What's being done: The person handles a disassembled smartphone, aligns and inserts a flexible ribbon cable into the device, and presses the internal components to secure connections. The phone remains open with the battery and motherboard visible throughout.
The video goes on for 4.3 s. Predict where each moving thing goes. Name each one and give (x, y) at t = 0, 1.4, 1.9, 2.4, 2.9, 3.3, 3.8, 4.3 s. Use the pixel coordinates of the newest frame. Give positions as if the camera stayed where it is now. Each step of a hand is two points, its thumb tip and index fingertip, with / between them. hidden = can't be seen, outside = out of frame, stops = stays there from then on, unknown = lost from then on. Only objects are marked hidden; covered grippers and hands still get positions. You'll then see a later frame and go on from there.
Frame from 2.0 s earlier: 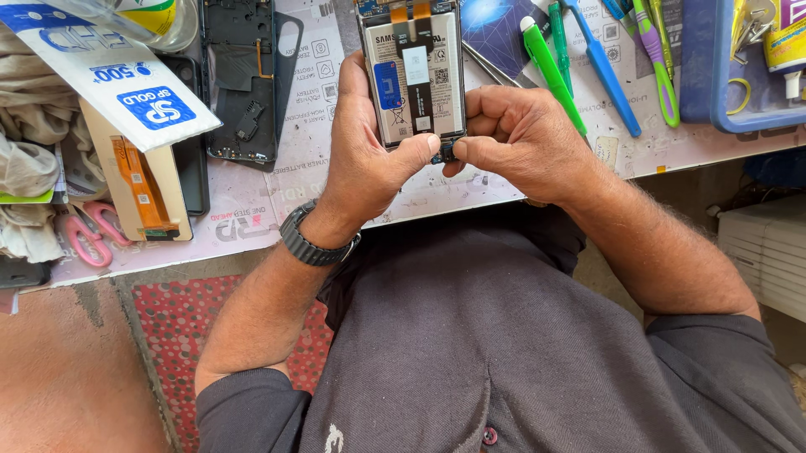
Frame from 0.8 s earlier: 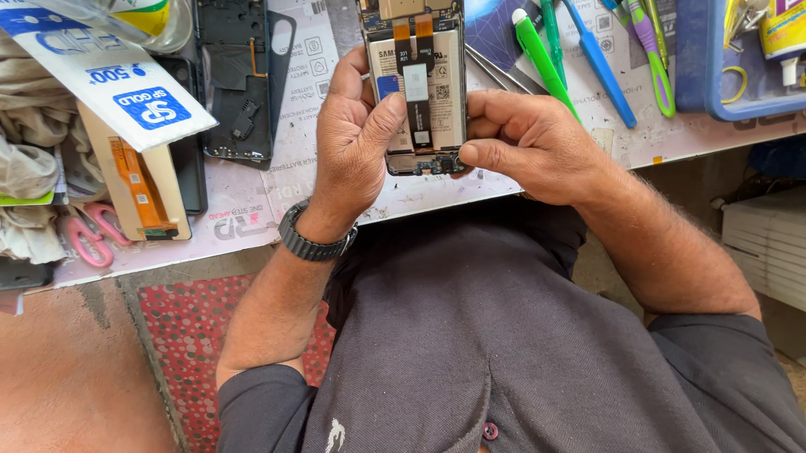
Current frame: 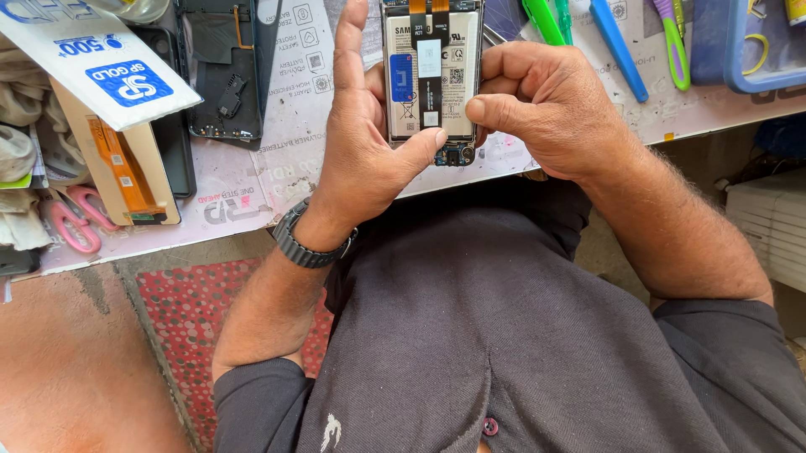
opened Samsung smartphone with exposed battery: (431, 53) (399, 65) (402, 46) (432, 50) (431, 40) (425, 24) (356, 37) (355, 4)
left hand: (434, 130)/(353, 0) (308, 29)/(421, 14) (387, 60)/outside (437, 90)/outside (439, 97)/outside (432, 95)/outside (273, 44)/outside outside
right hand: (474, 106)/(456, 85) (459, 119)/(452, 71) (432, 171)/(438, 61) (462, 173)/(454, 54) (457, 180)/(451, 69) (448, 170)/(443, 54) (414, 166)/(458, 52) (426, 125)/(442, 60)

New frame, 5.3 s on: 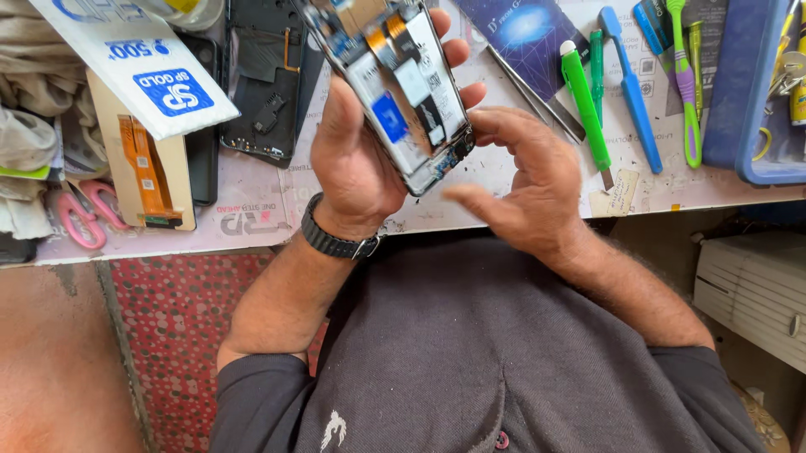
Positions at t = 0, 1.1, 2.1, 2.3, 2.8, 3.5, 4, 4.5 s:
opened Samsung smartphone with exposed battery: (399, 78) (414, 103) (419, 115) (413, 115) (416, 116) (455, 106) (530, 142) (463, 147)
left hand: (328, 99)/(398, 26) (330, 88)/(424, 49) (342, 121)/(438, 66) (341, 130)/(432, 60) (363, 154)/(409, 63) (458, 178)/(446, 84) (504, 225)/(501, 145) (470, 223)/(452, 138)
right hand: (439, 197)/(475, 115) (445, 201)/(473, 151) (455, 214)/(490, 163) (465, 202)/(495, 150) (459, 198)/(492, 145) (451, 213)/(494, 128) (511, 222)/(597, 57) (448, 230)/(463, 87)

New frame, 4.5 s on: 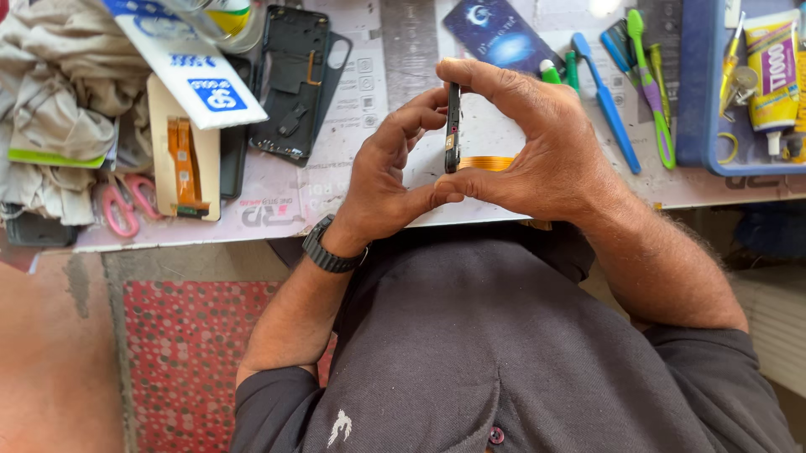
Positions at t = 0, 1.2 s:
opened Samsung smartphone with exposed battery: (452, 128) (420, 113)
left hand: (461, 200)/(444, 125) (406, 90)/(409, 89)
right hand: (442, 199)/(450, 72) (660, 153)/(680, 69)

